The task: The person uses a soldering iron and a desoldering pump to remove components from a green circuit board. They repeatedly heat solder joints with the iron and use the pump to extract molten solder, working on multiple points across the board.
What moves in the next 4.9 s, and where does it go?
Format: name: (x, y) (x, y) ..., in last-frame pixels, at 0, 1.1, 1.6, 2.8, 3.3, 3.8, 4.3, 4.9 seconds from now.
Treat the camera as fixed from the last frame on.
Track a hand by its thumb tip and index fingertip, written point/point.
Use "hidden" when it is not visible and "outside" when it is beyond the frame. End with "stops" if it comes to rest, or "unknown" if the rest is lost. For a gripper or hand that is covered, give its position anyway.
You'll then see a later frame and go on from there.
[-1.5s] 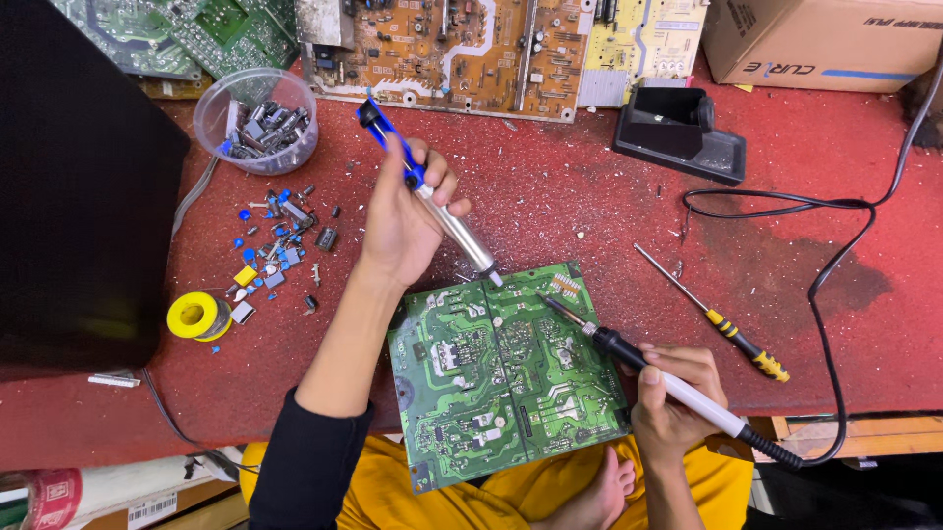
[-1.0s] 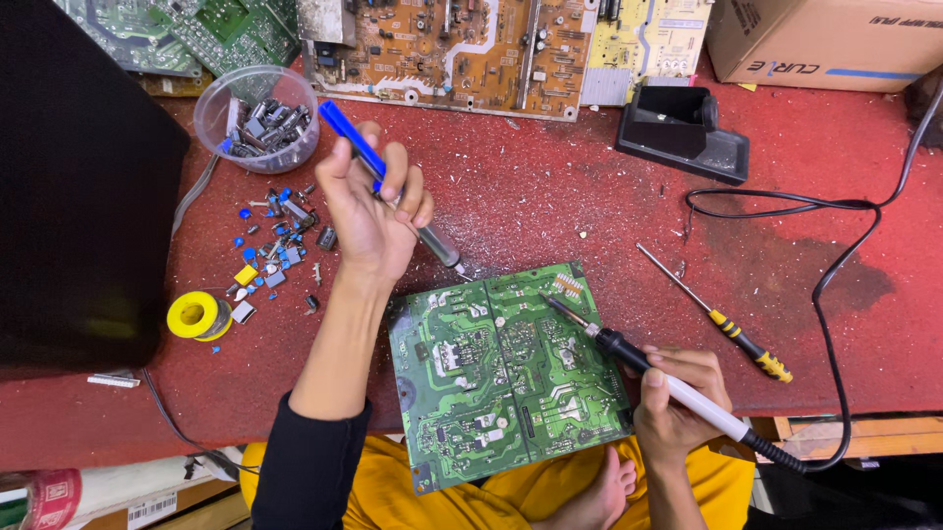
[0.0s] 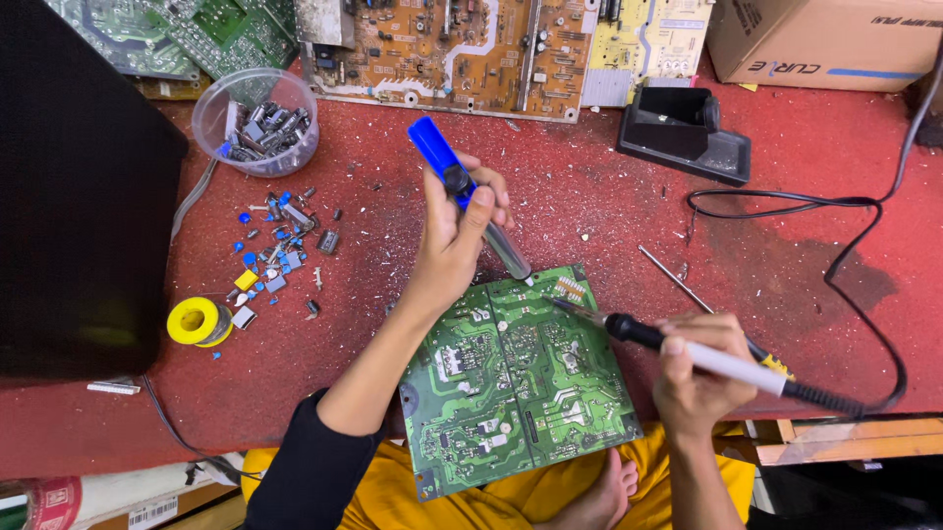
blue and silver desoldering pump: (471, 203) (486, 216) (486, 216) (483, 215) (525, 245) (423, 194) (403, 203) (430, 187)
left hand: (486, 192)/(479, 168) (504, 209)/(499, 181) (503, 210)/(499, 182) (502, 211)/(496, 181) (555, 255)/(551, 223) (405, 165)/(422, 155) (342, 146)/(380, 162) (427, 161)/(424, 139)
right hand: (678, 336)/(674, 336) (689, 325)/(686, 327) (690, 324)/(688, 327) (685, 333)/(685, 335) (697, 334)/(696, 336) (692, 328)/(689, 330) (683, 330)/(680, 330) (669, 346)/(672, 343)

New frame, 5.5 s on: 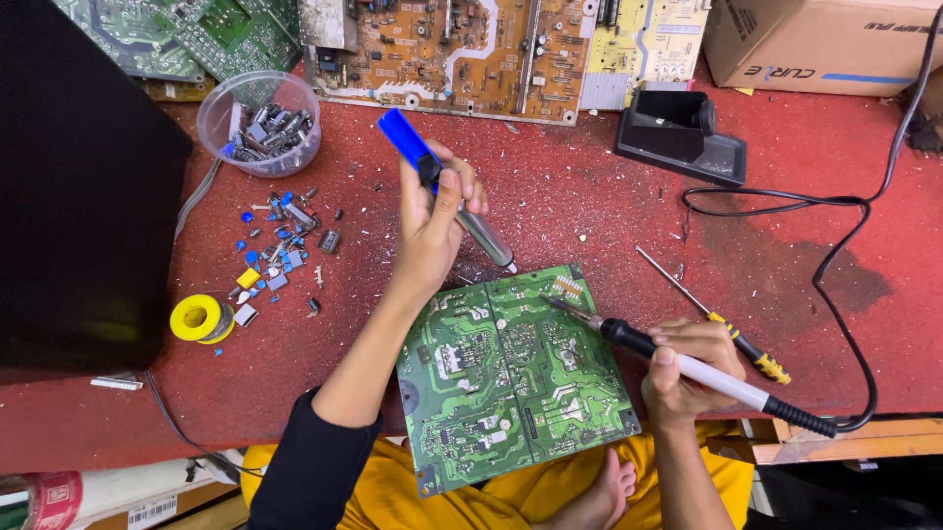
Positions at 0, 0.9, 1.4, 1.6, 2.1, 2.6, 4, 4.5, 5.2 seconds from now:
blue and silver desoldering pump: (448, 194) (453, 196) (482, 216) (497, 226) (512, 253) (471, 221) (468, 210) stops
white and black soldering iron: (676, 362) (682, 351) (703, 348) (702, 346) (700, 344) (684, 344) (677, 345) (681, 359) (673, 361)
left hand: (451, 174)/(452, 156) (466, 177)/(458, 156) (506, 217)/(496, 181) (522, 228)/(512, 192) (545, 269)/(537, 238) (506, 224)/(485, 194) (498, 217)/(481, 190) (494, 212)/(475, 183) (491, 211)/(474, 183)
right hand: (659, 346)/(664, 346) (672, 334)/(671, 336) (705, 334)/(702, 337) (701, 332)/(699, 336) (697, 329)/(695, 334) (677, 328)/(675, 330) (670, 346)/(669, 331) (670, 351)/(673, 343) (664, 350)/(664, 347)

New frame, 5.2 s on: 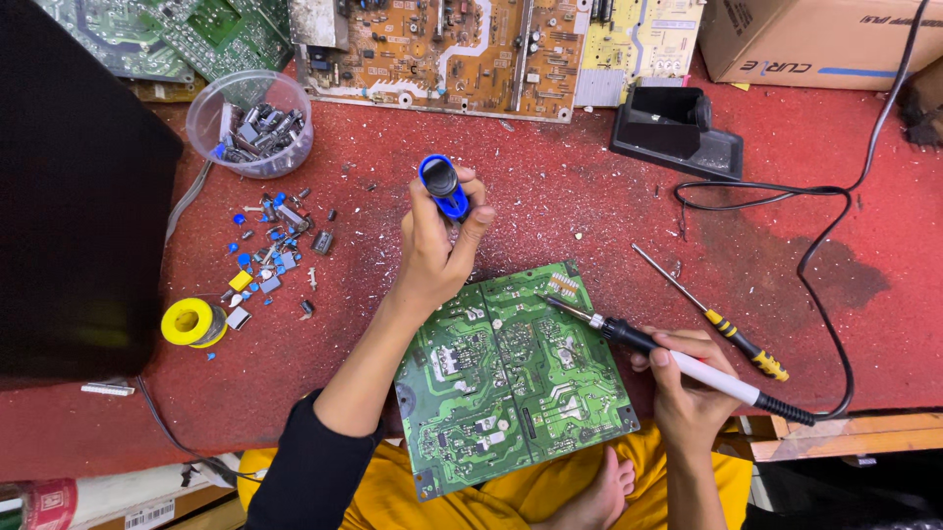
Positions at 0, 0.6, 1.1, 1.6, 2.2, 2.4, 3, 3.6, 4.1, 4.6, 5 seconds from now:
blue and silver desoldering pump: (454, 206) (454, 206) (447, 199) (449, 197) (423, 188) (409, 183) (390, 209) (400, 197) (409, 198) (478, 215) (512, 244)
white and black soldering iron: (669, 358) (668, 360) (665, 363) (668, 366) (677, 326) (676, 333) (665, 364) (668, 356) (669, 351) (685, 352) (688, 352)
left hand: (483, 209)/(465, 180) (484, 211)/(466, 182) (479, 204)/(459, 176) (478, 202)/(460, 174) (438, 169)/(422, 142) (418, 158)/(401, 137) (303, 159)/(382, 211) (322, 152)/(395, 209) (396, 161)/(382, 173) (501, 213)/(495, 187) (546, 251)/(546, 258)
right hand: (660, 347)/(660, 343) (658, 350)/(661, 343) (652, 350)/(657, 350) (660, 348)/(662, 351) (641, 314)/(652, 313) (658, 320)/(661, 316) (647, 347)/(644, 348) (650, 346)/(654, 335) (645, 343)/(648, 333) (674, 344)/(680, 335) (675, 342)/(681, 333)

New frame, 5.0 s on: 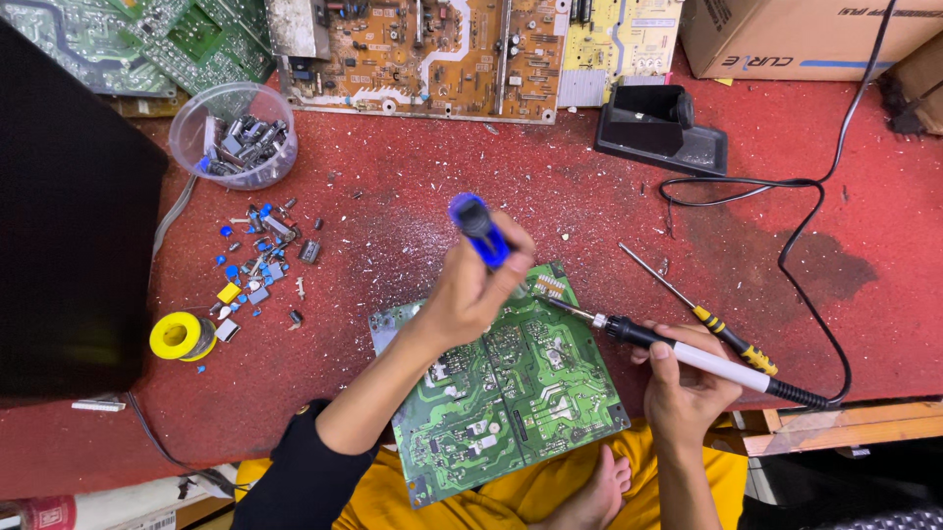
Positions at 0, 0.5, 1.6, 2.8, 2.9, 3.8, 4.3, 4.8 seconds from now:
blue and silver desoldering pump: (494, 250) (435, 235) (438, 228) (442, 227) (442, 228) (440, 226) (433, 221) (411, 213)
white and black soldering iron: (675, 350) (664, 349) (656, 353) (663, 348) (661, 348) (639, 385) (648, 342) (625, 194)
left hand: (526, 256)/(528, 262) (463, 231)/(452, 217) (467, 229)/(454, 210) (472, 230)/(457, 209) (472, 229)/(458, 210) (469, 227)/(455, 208) (463, 222)/(449, 202) (441, 207)/(428, 191)
right hand: (661, 341)/(668, 332) (646, 341)/(650, 328) (637, 343)/(643, 332) (647, 337)/(653, 325) (646, 341)/(651, 328) (608, 370)/(617, 360) (605, 319)/(615, 322) (579, 228)/(587, 224)

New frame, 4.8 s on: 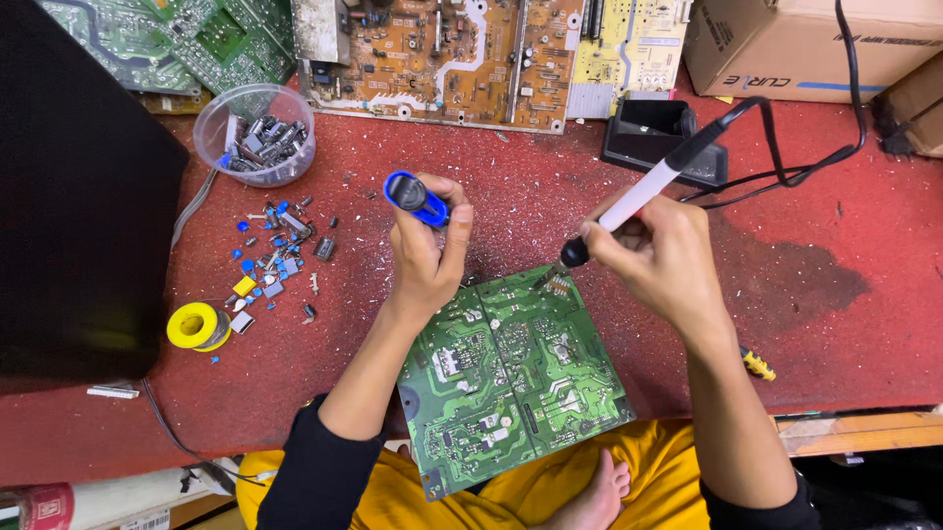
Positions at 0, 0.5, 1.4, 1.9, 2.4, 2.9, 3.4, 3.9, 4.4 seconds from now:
blue and silver desoldering pump: (430, 211) (424, 207) (428, 208) (424, 207) (427, 207) (399, 205) (402, 211) (445, 207) (507, 241)
white and black soldering iron: (634, 200) (682, 304) (654, 369) (653, 372) (648, 376) (649, 377) (655, 374) (659, 368) (665, 369)
left hand: (459, 206)/(448, 190) (450, 203)/(436, 188) (460, 209)/(443, 188) (456, 208)/(439, 185) (458, 209)/(441, 186) (329, 176)/(392, 193) (351, 164)/(385, 176) (449, 196)/(448, 166) (537, 250)/(538, 245)
right hand: (589, 231)/(596, 227) (658, 292)/(652, 288) (638, 352)/(641, 345) (637, 358)/(642, 350) (632, 358)/(634, 354) (630, 361)/(632, 356) (639, 357)/(641, 351) (645, 352)/(646, 346) (651, 354)/(653, 347)

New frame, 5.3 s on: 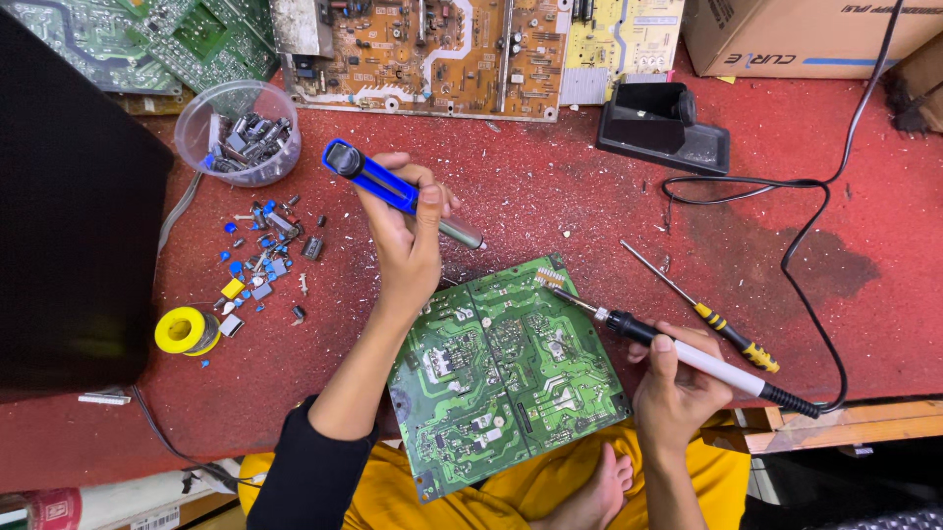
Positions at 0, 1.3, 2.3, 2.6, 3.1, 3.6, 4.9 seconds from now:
blue and silver desoldering pump: (411, 200) (414, 201) (415, 202) (415, 202) (414, 200) (413, 201) (387, 196)
white and black soldering iron: (676, 350) (668, 359) (666, 359) (665, 366) (663, 367) (661, 370) (667, 364)
left hand: (431, 186)/(404, 163) (434, 187)/(413, 166) (434, 189)/(412, 164) (434, 188)/(412, 165) (433, 187)/(411, 164) (433, 185)/(412, 164) (373, 162)/(368, 149)
right hand: (666, 335)/(669, 328) (656, 346)/(658, 339) (654, 346)/(656, 339) (650, 350)/(652, 346) (648, 353)/(649, 348) (644, 357)/(646, 351) (656, 349)/(658, 344)

